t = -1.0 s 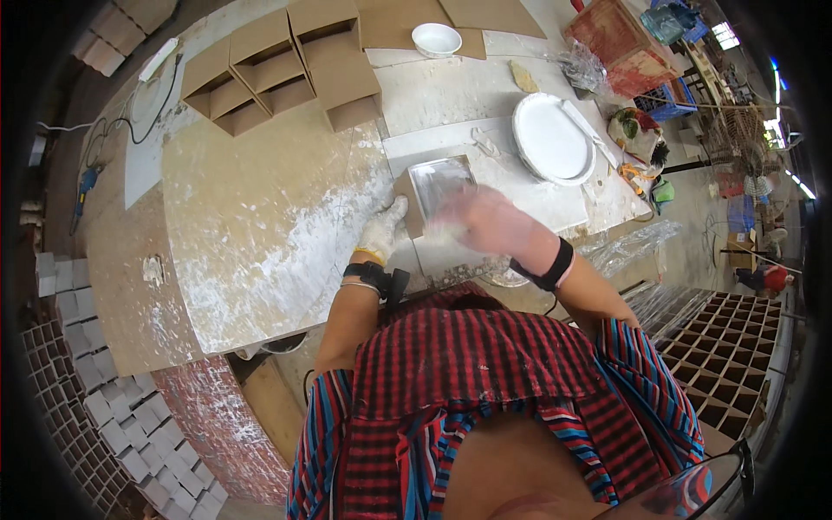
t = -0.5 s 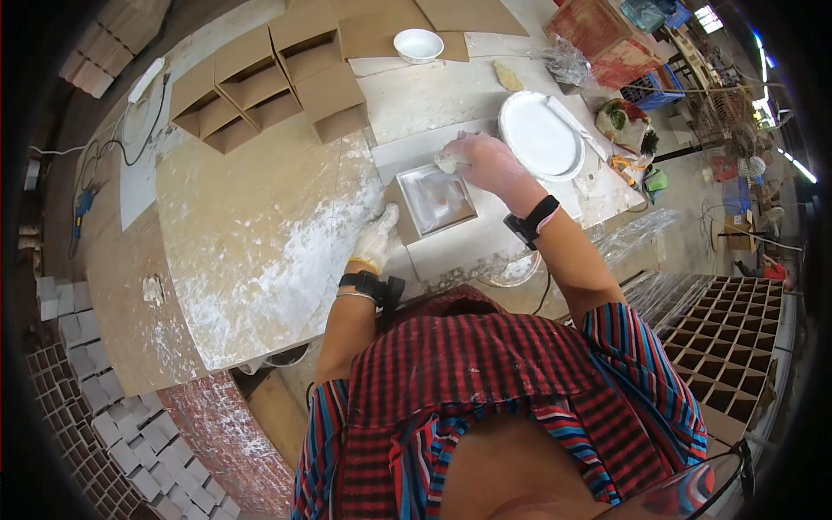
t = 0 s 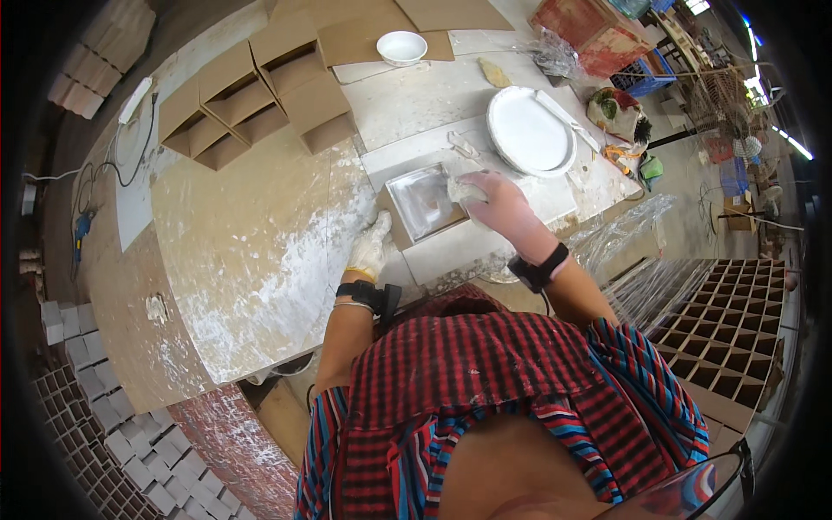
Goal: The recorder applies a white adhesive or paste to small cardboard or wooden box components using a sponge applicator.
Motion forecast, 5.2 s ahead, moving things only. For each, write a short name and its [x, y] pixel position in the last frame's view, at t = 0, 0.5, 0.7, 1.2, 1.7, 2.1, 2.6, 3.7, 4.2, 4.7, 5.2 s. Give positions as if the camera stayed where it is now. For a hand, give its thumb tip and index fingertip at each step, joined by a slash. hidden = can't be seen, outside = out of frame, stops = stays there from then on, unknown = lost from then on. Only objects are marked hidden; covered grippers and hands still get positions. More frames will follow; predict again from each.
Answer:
small brown cardboard box: [421, 205] [418, 206] [418, 206] [421, 204] [419, 204] [424, 204] [426, 204] [436, 198] stops
paste-covered sponge applicator: [463, 191] [458, 207] [439, 190] [452, 211] [435, 211] [431, 193] [436, 171] [458, 153] [456, 163] [472, 175] [482, 193]
left hand: [385, 213]/[385, 201] [384, 212]/[387, 201] [386, 213]/[387, 201] [387, 210]/[388, 198] [386, 211]/[387, 200] [387, 211]/[387, 200] [389, 212]/[386, 201] [412, 202]/[407, 192] [412, 200]/[406, 189] [422, 199]/[412, 186] [422, 199]/[413, 190]
right hand: [470, 207]/[460, 186] [473, 217]/[459, 194] [455, 196]/[444, 180] [469, 211]/[463, 206] [447, 219]/[437, 212] [449, 205]/[436, 196] [450, 183]/[442, 169] [464, 163]/[460, 152] [455, 167]/[458, 150] [475, 176]/[479, 174] [496, 197]/[494, 197]

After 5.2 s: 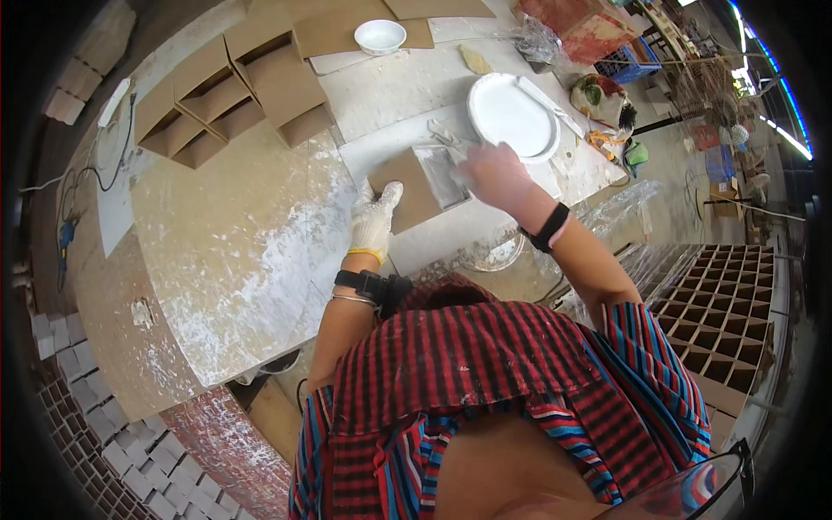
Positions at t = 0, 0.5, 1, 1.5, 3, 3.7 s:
paste-covered sponge applicator: [460, 175] [461, 178] [459, 164] [464, 156] [482, 163] [439, 148]
left hand: [399, 183]/[390, 175] [403, 179]/[393, 170] [405, 178]/[384, 167] [404, 180]/[395, 167] [402, 178]/[389, 168] [424, 235]/[382, 182]
right hand: [474, 179]/[473, 179] [480, 193]/[477, 195] [473, 178]/[472, 173] [469, 163]/[469, 153] [485, 165]/[479, 146] [436, 164]/[430, 141]

